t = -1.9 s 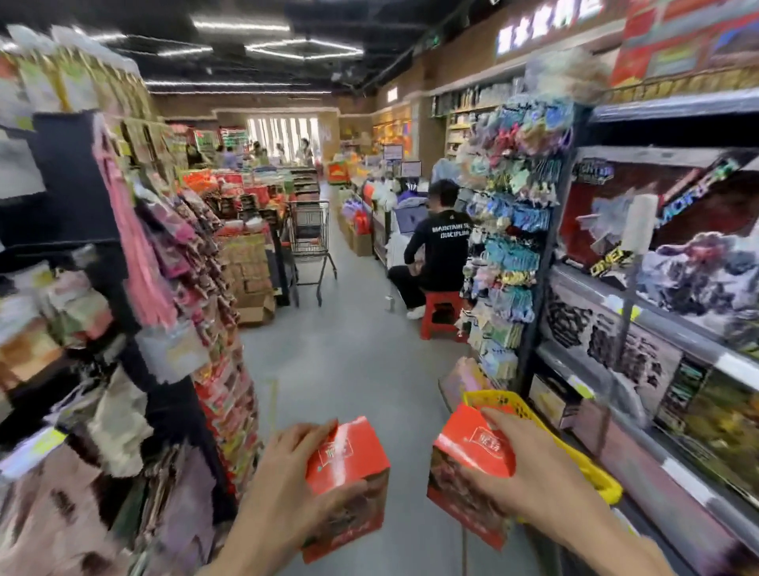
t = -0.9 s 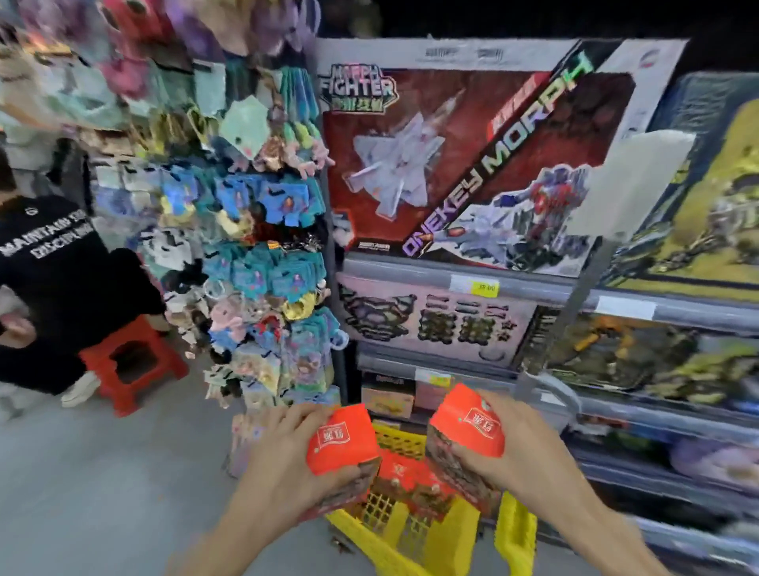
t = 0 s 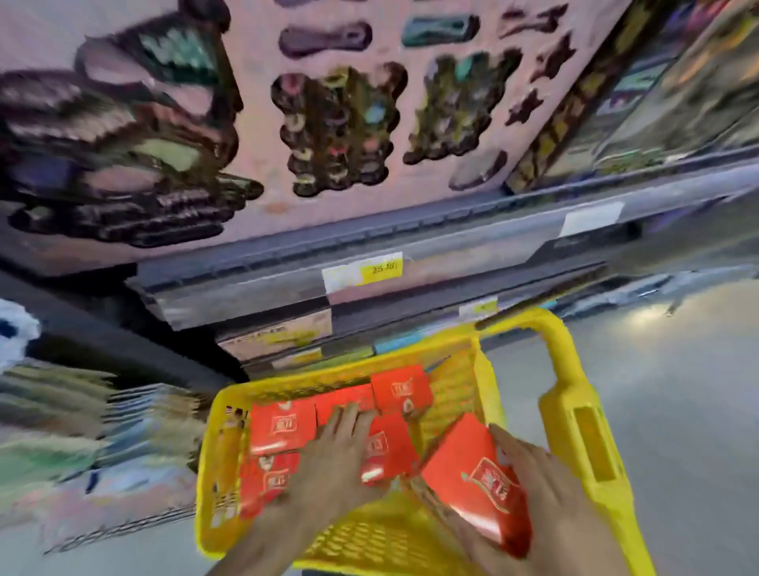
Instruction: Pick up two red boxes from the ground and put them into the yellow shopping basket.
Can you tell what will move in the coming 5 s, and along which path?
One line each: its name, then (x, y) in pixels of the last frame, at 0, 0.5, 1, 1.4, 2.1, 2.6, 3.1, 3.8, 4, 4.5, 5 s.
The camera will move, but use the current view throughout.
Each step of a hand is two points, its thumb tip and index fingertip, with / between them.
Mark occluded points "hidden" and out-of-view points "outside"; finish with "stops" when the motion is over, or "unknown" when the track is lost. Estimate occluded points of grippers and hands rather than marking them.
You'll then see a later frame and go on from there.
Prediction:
red carton box: (387, 449) (352, 462) (352, 461) (352, 462) (356, 458) hidden hidden hidden hidden hidden hidden
red carton box: (477, 485) (416, 461) (402, 451) (398, 459) (399, 451) hidden hidden hidden hidden hidden hidden
left hand: (391, 497)/(373, 420) (345, 507)/(333, 448) (343, 500)/(336, 441) (344, 497)/(335, 440) (353, 488)/(351, 435) outside unknown
right hand: (453, 526)/(485, 434) (405, 508)/(427, 428) (428, 503)/(414, 428) (424, 501)/(404, 432) (414, 481)/(403, 419) outside unknown

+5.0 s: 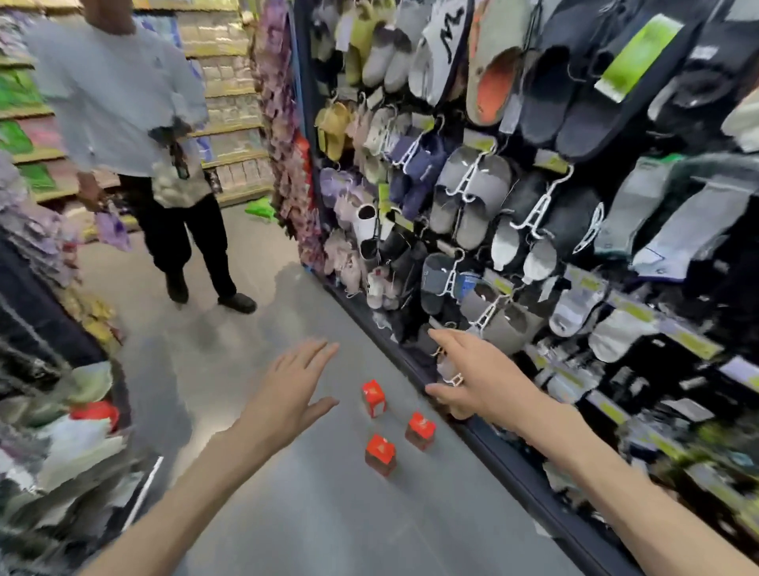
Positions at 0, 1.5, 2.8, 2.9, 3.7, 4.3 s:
red carton box: (374, 398) (375, 399) (388, 374) (401, 360) (688, 398) outside
red carton box: (379, 455) (379, 455) (415, 410) (432, 398) outside hidden
left hand: (337, 400)/(334, 348) (365, 402)/(383, 389) (384, 380)/(397, 364) (397, 366)/(412, 352) (678, 401)/(746, 395) outside
right hand: (427, 390)/(432, 330) (377, 422)/(392, 413) (404, 404)/(427, 392) (418, 391)/(445, 379) (748, 449)/outside unknown

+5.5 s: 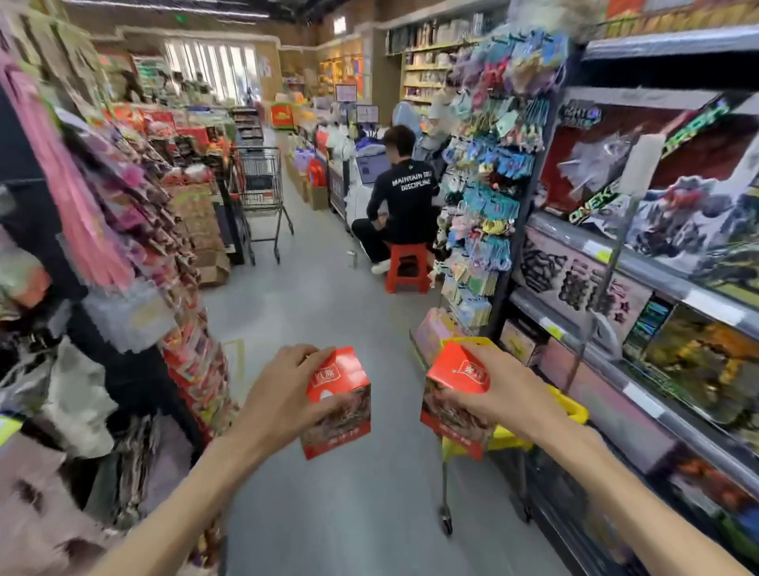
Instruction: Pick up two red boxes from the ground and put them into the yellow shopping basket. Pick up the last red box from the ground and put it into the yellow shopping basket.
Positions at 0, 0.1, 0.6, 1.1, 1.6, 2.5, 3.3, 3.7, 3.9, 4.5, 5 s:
red carton box: (336, 401) (343, 360) (418, 271) (480, 295) (489, 336) (487, 341) hidden hidden hidden hidden hidden
red carton box: (459, 398) (450, 363) (475, 287) (509, 299) (509, 343) (499, 355) (505, 308) hidden hidden hidden hidden
left hand: (354, 396)/(333, 348) (359, 355)/(345, 318) (423, 274)/(429, 259) (478, 297)/(489, 291) (480, 340)/(499, 335) (478, 344)/(498, 339) (502, 312)/(531, 307) (527, 321)/(566, 325) (562, 365)/(614, 380) outside unknown
right hand: (441, 393)/(458, 339) (435, 356)/(453, 316) (463, 278)/(492, 264) (497, 291)/(526, 299) (494, 341)/(523, 344) (489, 354)/(510, 350) (506, 313)/(537, 322) (538, 336)/(584, 346) (568, 386)/(630, 409) unknown

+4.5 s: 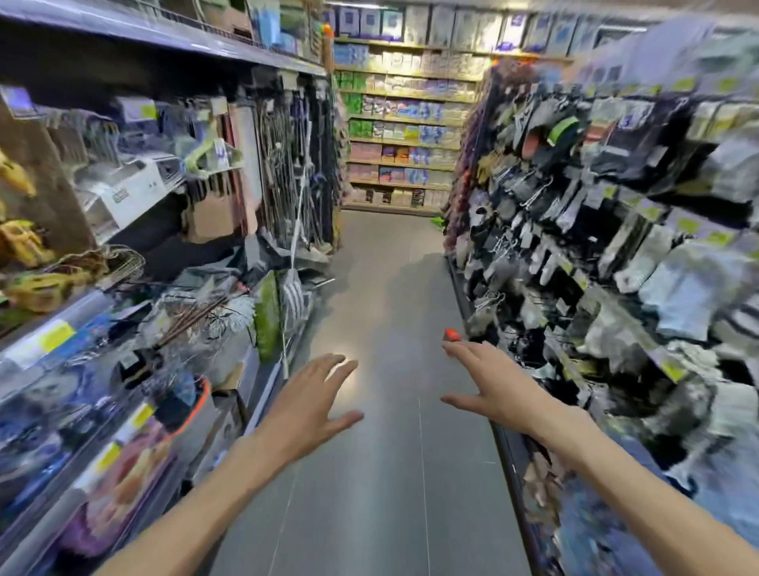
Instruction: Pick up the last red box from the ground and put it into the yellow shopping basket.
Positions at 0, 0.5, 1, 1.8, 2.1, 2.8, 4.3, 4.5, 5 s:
red carton box: (452, 337) (452, 337) (452, 337) (452, 337) (452, 337) (452, 337) (475, 255) (482, 233) (474, 209)
left hand: (362, 411)/(354, 361) (366, 265)/(365, 242) (389, 219)/(390, 207) (446, 191)/(454, 185) (461, 204)/(470, 202) (446, 280)/(454, 279) (464, 240)/(478, 240) (471, 215)/(486, 217) (482, 192)/(500, 187)
right hand: (441, 396)/(446, 343) (422, 265)/(431, 241) (432, 222)/(440, 210) (462, 197)/(475, 190) (476, 210)/(490, 206) (450, 291)/(460, 293) (467, 240)/(483, 248) (473, 217)/(492, 223) (472, 189)/(485, 190)

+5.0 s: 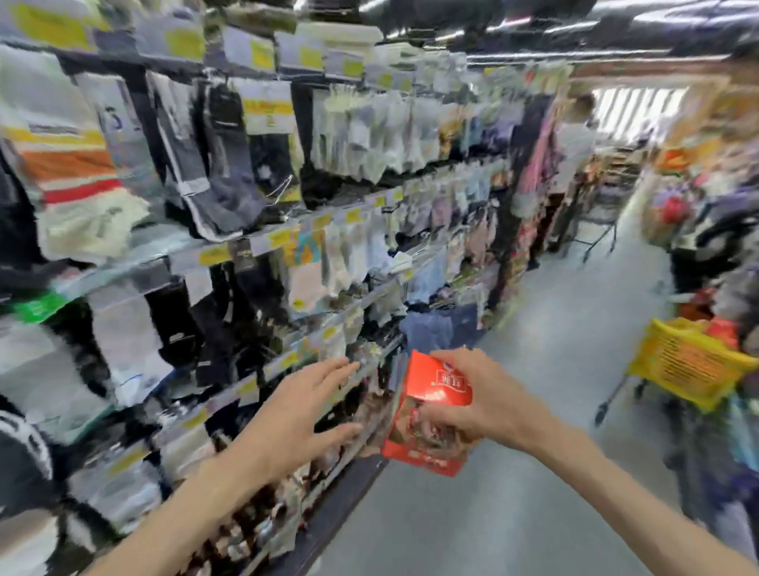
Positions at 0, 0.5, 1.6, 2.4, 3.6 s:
red carton box: (429, 412) (595, 314) (685, 236) (733, 236) (721, 340)
left hand: (362, 424)/(359, 359) (548, 300)/(542, 268) (635, 217)/(640, 206) (689, 215)/(707, 214) (721, 307)/(740, 312)
right hand: (420, 415)/(429, 360) (596, 290)/(604, 264) (677, 214)/(693, 213) (725, 216)/(756, 221) (713, 322)/(736, 336)

